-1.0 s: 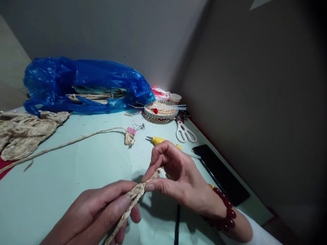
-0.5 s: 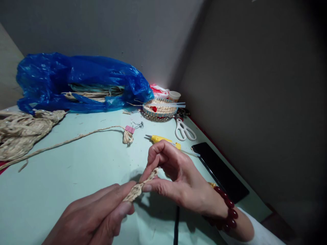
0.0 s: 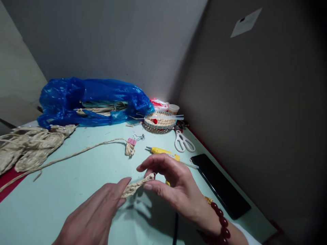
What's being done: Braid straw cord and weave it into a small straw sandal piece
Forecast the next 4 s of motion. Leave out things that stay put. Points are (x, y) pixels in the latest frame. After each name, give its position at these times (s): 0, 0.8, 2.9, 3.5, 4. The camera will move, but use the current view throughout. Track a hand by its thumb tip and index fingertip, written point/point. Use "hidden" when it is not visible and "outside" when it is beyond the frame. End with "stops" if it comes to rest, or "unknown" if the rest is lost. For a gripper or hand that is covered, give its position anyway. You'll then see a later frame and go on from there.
braided straw cord with woven end: (136, 186) (139, 185) (112, 208) (127, 158) (126, 159)
left hand: (113, 206)/(127, 184) (86, 208)/(126, 178) (41, 177)/(76, 185) (110, 144)/(104, 133) (122, 153)/(122, 148)
right hand: (142, 184)/(142, 169) (166, 174)/(155, 152) (119, 219)/(119, 242) (126, 159)/(122, 174) (131, 158)/(119, 182)

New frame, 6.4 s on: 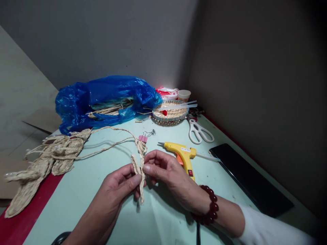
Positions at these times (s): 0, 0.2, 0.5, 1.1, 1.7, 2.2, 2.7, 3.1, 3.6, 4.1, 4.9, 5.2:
braided straw cord with woven end: (140, 176) (135, 172) (133, 171) (136, 176) (132, 175) (124, 172) (127, 172) (134, 175) (137, 176) (128, 173) (125, 167) (125, 167)
left hand: (148, 176)/(150, 166) (142, 172)/(142, 164) (141, 171)/(139, 168) (142, 171)/(142, 177) (140, 172)/(139, 177) (129, 163)/(128, 167) (135, 163)/(134, 167) (138, 168)/(139, 167) (144, 173)/(145, 168) (135, 168)/(131, 172) (131, 159)/(132, 161) (129, 161)/(132, 161)
right hand: (140, 165)/(144, 165) (137, 171)/(143, 172) (133, 184)/(139, 187) (136, 176)/(140, 175) (139, 172)/(143, 180) (139, 178)/(141, 184) (138, 175)/(142, 180) (133, 190)/(140, 179) (135, 182)/(140, 168) (129, 191)/(137, 187) (138, 170)/(145, 177) (139, 172)/(145, 178)

